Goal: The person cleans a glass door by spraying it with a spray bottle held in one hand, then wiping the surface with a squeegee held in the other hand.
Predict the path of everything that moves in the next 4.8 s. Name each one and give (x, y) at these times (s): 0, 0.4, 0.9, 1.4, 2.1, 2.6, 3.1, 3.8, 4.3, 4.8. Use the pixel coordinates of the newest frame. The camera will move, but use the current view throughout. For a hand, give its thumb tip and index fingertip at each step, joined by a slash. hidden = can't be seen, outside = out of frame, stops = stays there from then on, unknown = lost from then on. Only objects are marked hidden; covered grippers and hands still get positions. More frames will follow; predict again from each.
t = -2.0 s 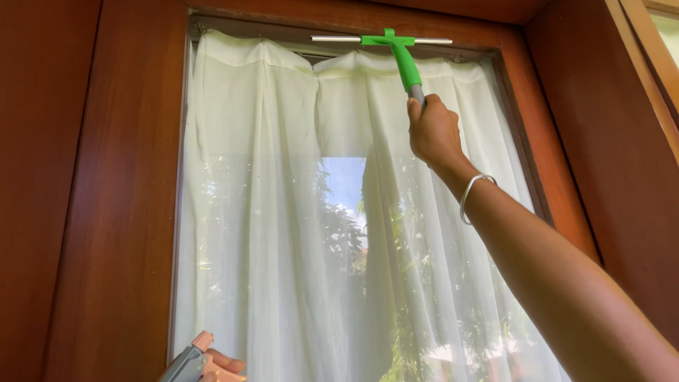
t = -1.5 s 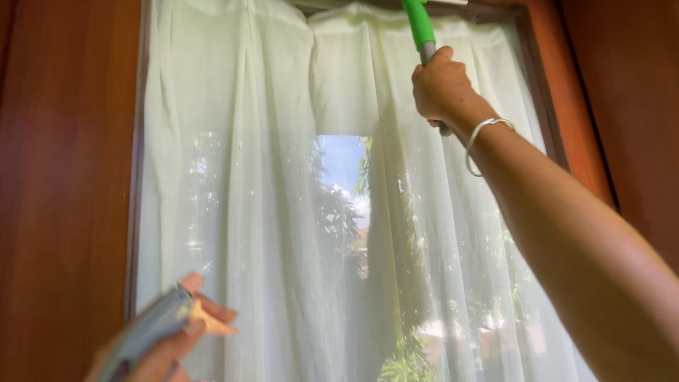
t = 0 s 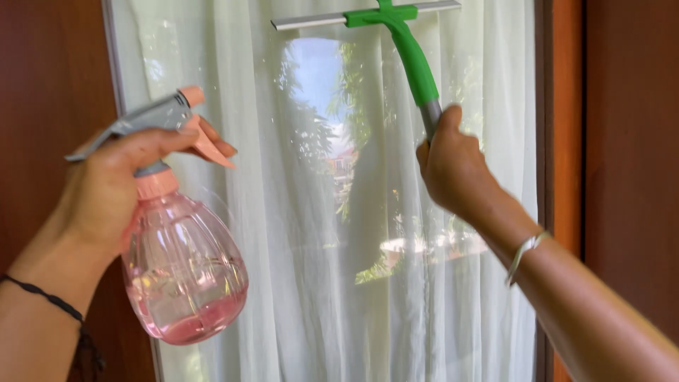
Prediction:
green squeegee: (408, 48) (437, 246) (434, 151) (324, 115) (436, 363) (477, 150) (458, 138) outside (518, 127) outside
pink spray bottle: (172, 228) (167, 226) (171, 221) (161, 216) (127, 210) (189, 243) (325, 366) outside (342, 303) (314, 202)
left hand: (187, 129)/(218, 154) (178, 124)/(216, 139) (196, 128)/(219, 164) (184, 122)/(214, 148) (161, 106)/(185, 118) (209, 156)/(224, 158) (326, 290)/(306, 265) outside unknown
right hand: (424, 148)/(448, 137) (462, 335)/(477, 324) (449, 252)/(469, 253) (350, 206)/(372, 194) outside (501, 230)/(500, 239) (470, 213)/(485, 216) outside (546, 209)/(541, 199) outside

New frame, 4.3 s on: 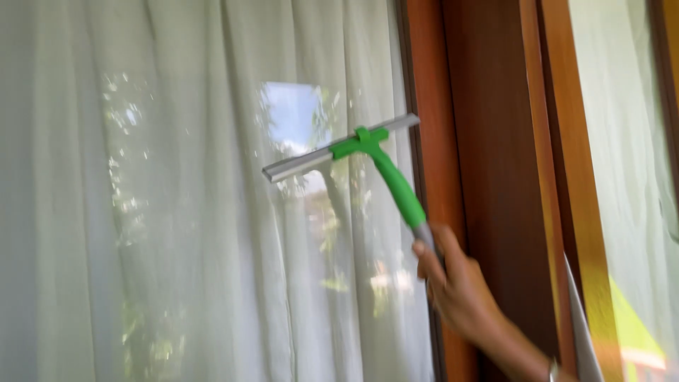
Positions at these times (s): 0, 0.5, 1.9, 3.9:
green squeegee: (387, 170) outside (381, 262) outside
pink spray bottle: (221, 352) (214, 245) outside outside
right hand: (413, 251)/(419, 239) (363, 18)/(380, 27) (410, 356)/(427, 341) outside

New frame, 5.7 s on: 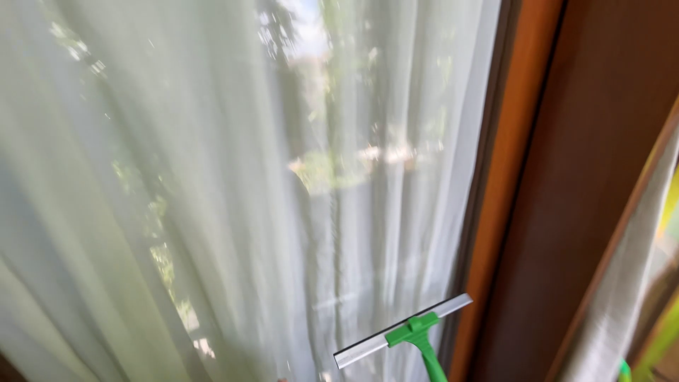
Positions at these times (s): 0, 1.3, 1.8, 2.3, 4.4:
green squeegee: hidden outside outside (330, 107) (268, 101)
pink spray bottle: hidden hidden hidden (199, 246) (169, 320)

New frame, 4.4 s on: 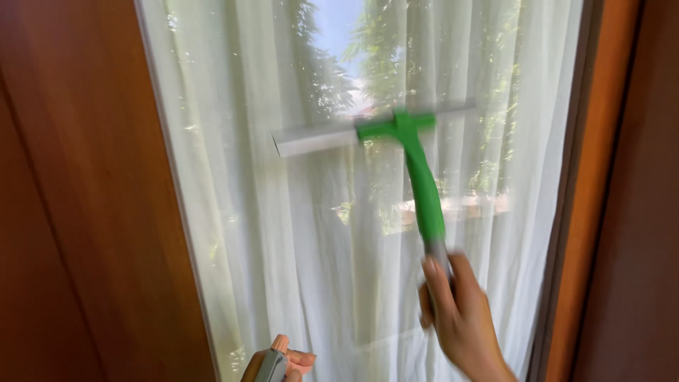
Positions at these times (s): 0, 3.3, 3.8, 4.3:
green squeegee: (416, 164) outside outside (324, 28)
pink spray bottle: (274, 363) hidden hidden (238, 343)
right hand: (431, 271)/(429, 275) outside outside (353, 155)/(381, 143)

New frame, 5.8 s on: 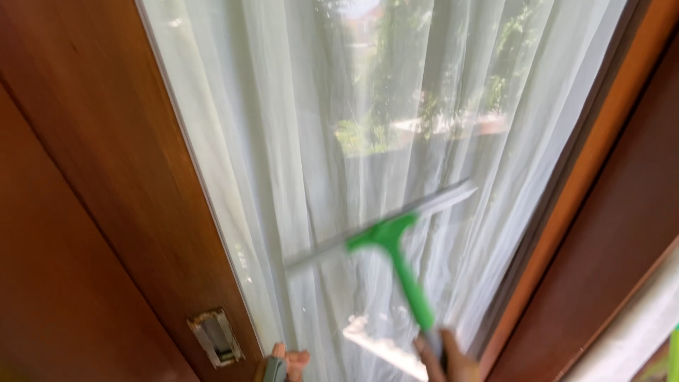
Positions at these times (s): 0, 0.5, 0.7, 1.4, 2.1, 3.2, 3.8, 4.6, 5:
green squeegee: (400, 263) (454, 72) (433, 65) (396, 293) (464, 236) (452, 317) (492, 236) (548, 33) (469, 230)
pink spray bottle: (276, 366) (316, 377) (317, 364) (325, 353) (331, 366) (425, 340) (396, 333) (395, 302) (412, 314)
left hand: (280, 361)/(289, 361) (323, 357)/(319, 342) (331, 356)/(326, 340) (338, 352)/(333, 339) (341, 364)/(334, 351) (434, 325)/(430, 315) (412, 331)/(402, 320) (402, 292)/(405, 300) (426, 310)/(418, 301)
right hand: (431, 341)/(431, 338) (452, 114)/(437, 129) (433, 140)/(422, 161) (408, 335)/(414, 335) (471, 301)/(475, 306) (466, 356)/(478, 348) (517, 295)/(519, 290) (540, 106)/(538, 123) (478, 268)/(485, 271)

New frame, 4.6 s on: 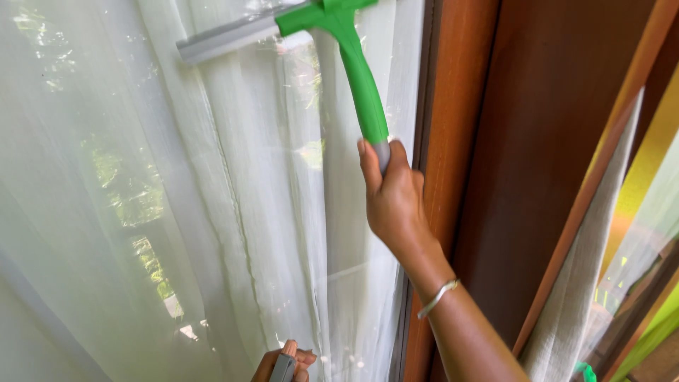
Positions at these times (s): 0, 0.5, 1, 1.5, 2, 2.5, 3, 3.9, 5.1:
green squeegee: (353, 58) (354, 277) outside (358, 339) (355, 271) outside outside (295, 332) (268, 358)
pink spray bottle: (284, 364) outside outside outside outside outside outside outside outside
left hand: (291, 351)/(300, 359) (304, 379)/(300, 367) outside outside outside outside outside outside outside
right hand: (359, 145)/(373, 162) (361, 324)/(371, 326) outside unknown

